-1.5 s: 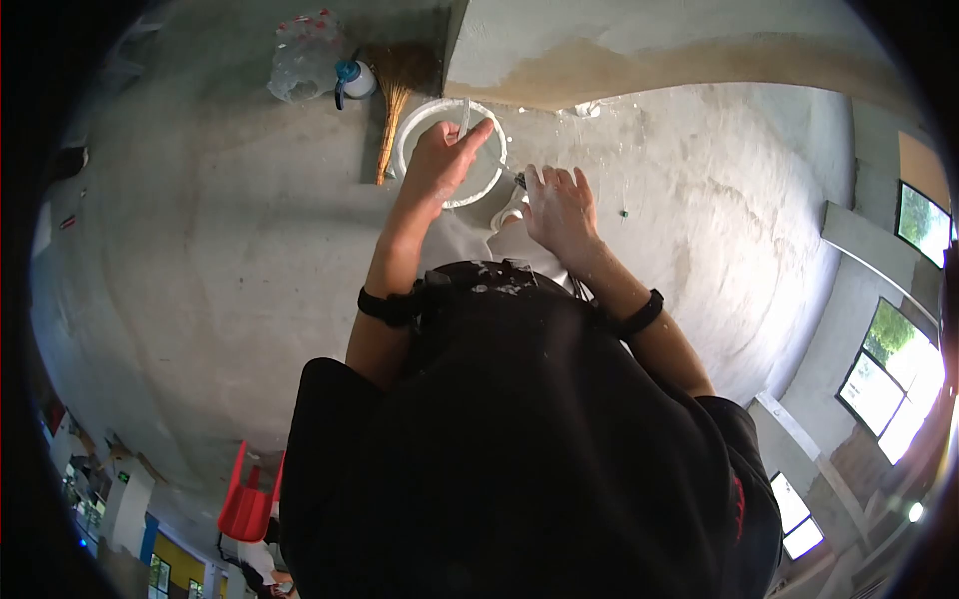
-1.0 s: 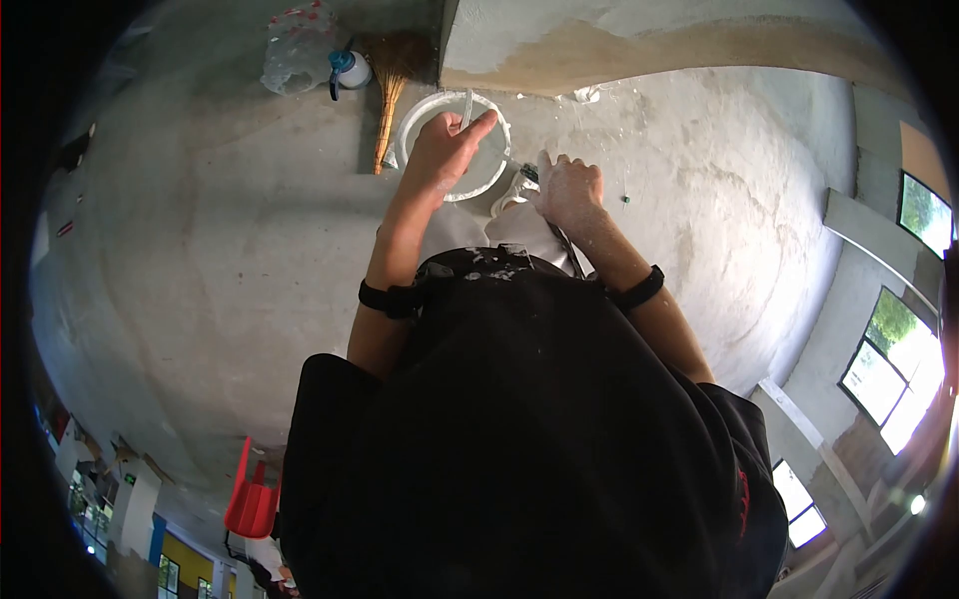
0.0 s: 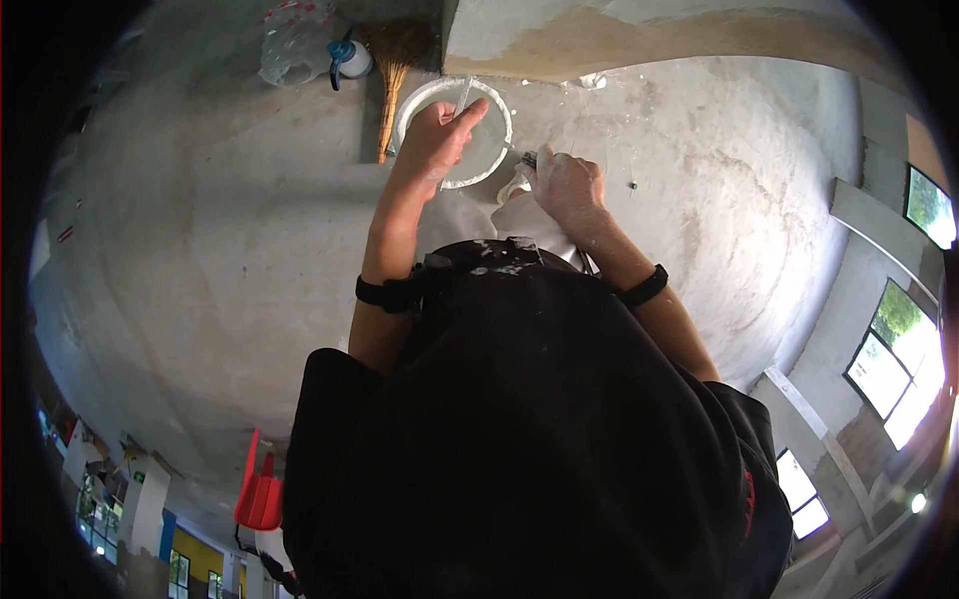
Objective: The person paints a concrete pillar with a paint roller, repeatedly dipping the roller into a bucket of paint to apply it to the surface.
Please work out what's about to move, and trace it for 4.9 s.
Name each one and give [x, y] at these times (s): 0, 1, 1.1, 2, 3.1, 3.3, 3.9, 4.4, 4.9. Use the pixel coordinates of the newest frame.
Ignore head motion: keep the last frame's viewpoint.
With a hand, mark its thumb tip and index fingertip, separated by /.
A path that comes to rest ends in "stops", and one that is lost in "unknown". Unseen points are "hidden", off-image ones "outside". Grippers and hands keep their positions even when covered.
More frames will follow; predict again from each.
white paint bucket: [458, 135] [444, 147] [443, 147] [441, 143] [441, 145] [441, 145] [430, 143] [417, 146] [415, 146]
left hand: [485, 102]/[467, 122] [455, 114]/[446, 142] [454, 115]/[445, 144] [453, 113]/[446, 136] [449, 118]/[442, 135] [451, 119]/[440, 138] [429, 115]/[419, 136] [411, 117]/[409, 133] [404, 117]/[405, 130]
right hand: [526, 172]/[553, 166] [519, 170]/[543, 167] [518, 170]/[542, 167] [517, 164]/[538, 162] [523, 170]/[543, 171] [528, 170]/[544, 169] [537, 175]/[551, 172] [536, 167]/[547, 165] [551, 159]/[561, 170]

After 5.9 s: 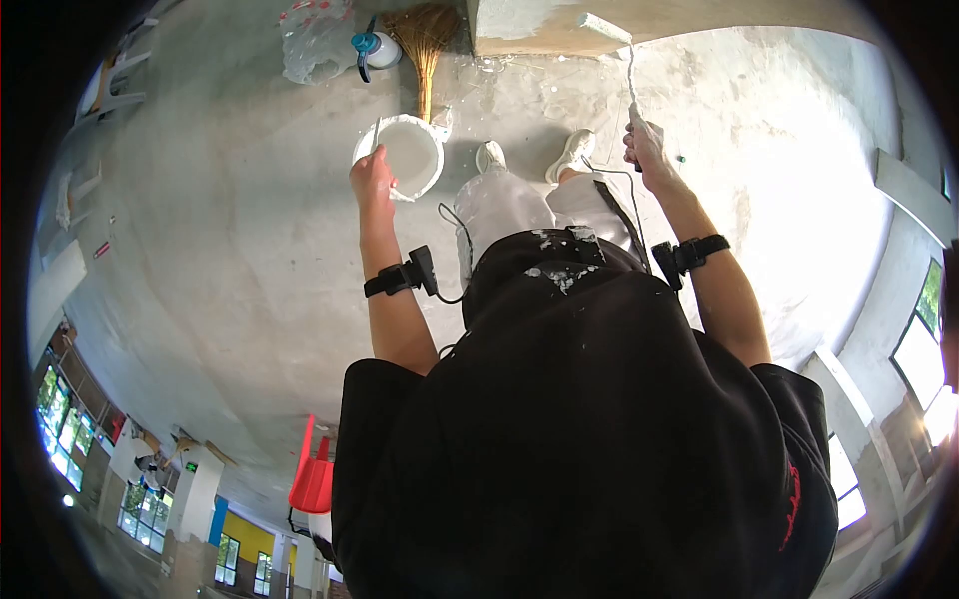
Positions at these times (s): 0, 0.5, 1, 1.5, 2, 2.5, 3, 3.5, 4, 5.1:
white paint bucket: [402, 157] [382, 212] [337, 262] [392, 220] [400, 224] [384, 238] [399, 236] [398, 234] [398, 237] [401, 182]
small paint roller: [631, 87] [636, 85] [627, 77] [637, 42] [629, 31] [676, 12] [620, 29] [683, 2] [631, 27] [695, 12]
left hand: [383, 145]/[383, 161] [357, 209]/[363, 222] [323, 259]/[328, 264] [370, 226]/[372, 232] [386, 227]/[390, 234] [370, 239]/[374, 247] [386, 236]/[395, 250] [387, 233]/[395, 247] [388, 239]/[395, 248] [395, 182]/[400, 196]
right hand: [631, 105]/[628, 130] [637, 105]/[635, 128] [628, 101]/[622, 123] [634, 70]/[629, 93] [629, 59]/[620, 79] [671, 48]/[662, 67] [623, 53]/[626, 75] [690, 50]/[675, 68] [637, 58]/[634, 78] [701, 61]/[689, 78]

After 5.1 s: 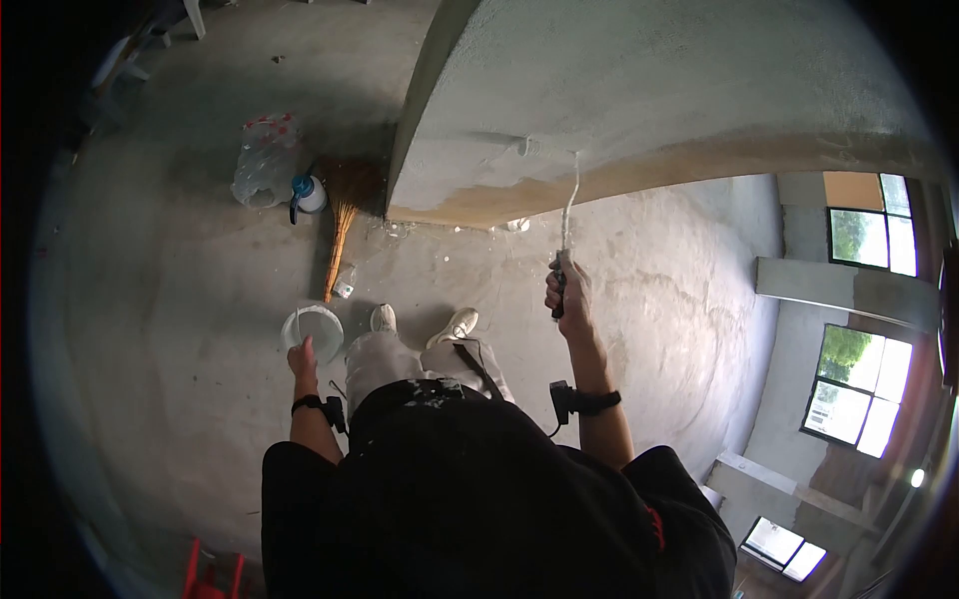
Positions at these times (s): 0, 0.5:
small paint roller: [568, 210] [527, 222]
right hand: [566, 252]/[556, 268] [527, 247]/[520, 262]

